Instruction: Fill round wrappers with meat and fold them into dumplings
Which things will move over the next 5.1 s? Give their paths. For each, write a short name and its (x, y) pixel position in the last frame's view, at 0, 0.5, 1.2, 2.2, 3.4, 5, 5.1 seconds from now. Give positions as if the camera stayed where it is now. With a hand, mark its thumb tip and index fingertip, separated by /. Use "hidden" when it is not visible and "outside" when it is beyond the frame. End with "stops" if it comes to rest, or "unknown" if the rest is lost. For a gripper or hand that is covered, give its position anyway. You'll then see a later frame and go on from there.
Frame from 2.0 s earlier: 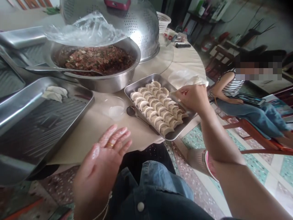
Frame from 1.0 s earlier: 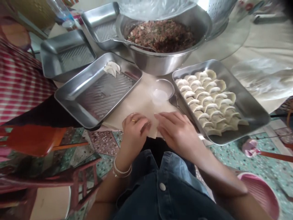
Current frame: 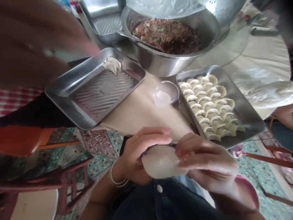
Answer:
round dumpling wrapper: (163, 162) (166, 130) (168, 128) (170, 129) (165, 110) (164, 124) (165, 126)
long metal spoon: (137, 40) (137, 40) (132, 37) (176, 25) (212, 73) hidden hidden
left hand: (165, 156)/(174, 139) (156, 117)/(171, 117) (157, 117)/(169, 113) (158, 119)/(171, 113) (140, 96)/(168, 88) (149, 112)/(170, 106) (150, 114)/(172, 109)
right hand: (184, 164)/(178, 160) (239, 41)/(240, 29) (142, 43)/(142, 39) outside/(181, 21) (256, 52)/(245, 57) unknown

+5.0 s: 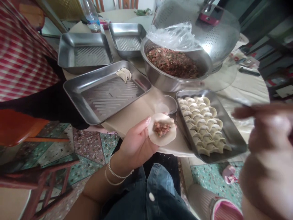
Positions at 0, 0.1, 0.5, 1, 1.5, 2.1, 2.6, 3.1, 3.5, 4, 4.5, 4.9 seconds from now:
round dumpling wrapper: (162, 130) (163, 131) (158, 131) (158, 130) (157, 127) (158, 124) (158, 127) (160, 130) (157, 132) (150, 122) (144, 116) (148, 120)
long metal spoon: hidden hidden (190, 62) (182, 58) (182, 57) (193, 110) (198, 88) (203, 69) hidden hidden hidden hidden
left hand: (151, 118)/(168, 115) (151, 119)/(170, 118) (147, 120)/(166, 118) (148, 119)/(166, 118) (146, 116)/(166, 114) (143, 111)/(166, 110) (144, 114)/(166, 114) (147, 118)/(167, 113) (144, 117)/(167, 117) (138, 111)/(157, 109) (128, 108)/(147, 103) (130, 109)/(152, 105)

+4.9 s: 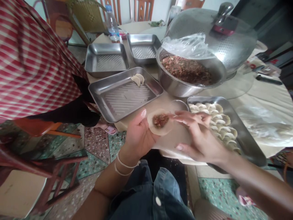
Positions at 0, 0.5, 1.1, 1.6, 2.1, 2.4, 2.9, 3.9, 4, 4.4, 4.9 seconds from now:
round dumpling wrapper: (160, 122) (158, 122) (161, 126) (166, 135) (166, 129) (169, 133) (174, 139) (165, 136) (165, 134) (164, 116) (166, 118)
left hand: (145, 111)/(165, 108) (144, 111)/(163, 109) (147, 113)/(165, 111) (153, 115)/(179, 114) (148, 115)/(176, 114) (150, 116)/(179, 120) (158, 121)/(186, 128) (158, 118)/(182, 123) (156, 114)/(176, 113) (148, 117)/(166, 116) (150, 121)/(164, 108)
right hand: (177, 145)/(175, 118) (179, 134)/(177, 110) (176, 116)/(174, 108) (172, 167)/(162, 128) (172, 183)/(165, 153) (183, 181)/(179, 164) (185, 156)/(181, 159) (173, 135)/(173, 129) (173, 133)/(172, 128) (172, 115)/(173, 112) (172, 118)/(174, 115)

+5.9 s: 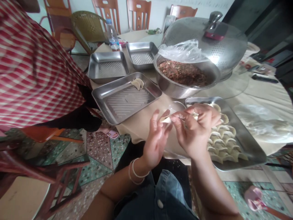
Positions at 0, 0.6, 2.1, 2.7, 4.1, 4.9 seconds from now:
round dumpling wrapper: (167, 119) (165, 125) (166, 125) (164, 129) (161, 130) (173, 145)
left hand: (162, 126)/(161, 110) (172, 134)/(159, 110) (163, 123)/(164, 119) (165, 122)/(163, 113) (158, 117)/(169, 115) (165, 123)/(187, 130)
right hand: (172, 118)/(175, 116) (166, 122)/(166, 120) (160, 157)/(168, 120) (155, 146)/(163, 122) (167, 133)/(170, 126) (168, 154)/(165, 155)

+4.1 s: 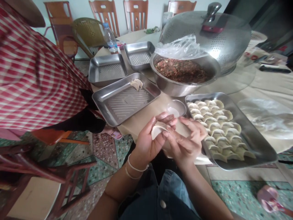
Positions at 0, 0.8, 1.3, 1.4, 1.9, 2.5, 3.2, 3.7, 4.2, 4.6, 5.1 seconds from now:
round dumpling wrapper: (159, 130) (171, 144) (156, 131) (164, 138) (255, 135) (250, 146) (248, 143) (246, 140) stops
clear plastic bag of wrappers: (268, 118) (268, 118) (268, 118) (268, 118) (268, 118) (268, 118) (268, 118) (268, 118) (269, 116) (271, 111) (263, 105)
left hand: (156, 117)/(167, 115) (162, 123)/(185, 130) (147, 115)/(166, 115) (156, 121)/(174, 122) (157, 119)/(169, 116) (155, 118)/(161, 115) (147, 113)/(149, 110) (144, 112)/(147, 110) (146, 113)/(149, 112) (149, 115)/(152, 113) (150, 117)/(153, 114)
right hand: (165, 132)/(167, 126) (167, 153)/(163, 155) (172, 143)/(177, 133) (169, 145)/(167, 139) (257, 134)/(256, 137) (250, 132)/(249, 137) (200, 92)/(201, 83) (289, 93)/(292, 95) (270, 101)/(277, 98) (252, 90)/(249, 85) (256, 103)/(260, 101)

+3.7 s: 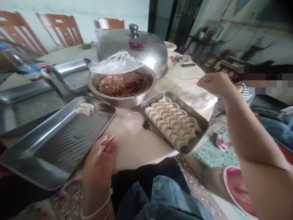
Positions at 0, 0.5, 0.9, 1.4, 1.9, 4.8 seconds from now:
clear plastic bag of wrappers: (198, 97) (197, 99) (195, 97) (191, 93) (192, 95) (192, 107)
left hand: (101, 145)/(105, 139) (103, 145)/(107, 140) (107, 145)/(111, 140) (110, 147)/(112, 143) (111, 147)/(113, 143) (134, 151)/(130, 137)
right hand: (197, 83)/(198, 83) (193, 88)/(195, 85) (181, 86)/(178, 82) (187, 92)/(189, 90) (187, 90)/(190, 86) (195, 151)/(188, 147)

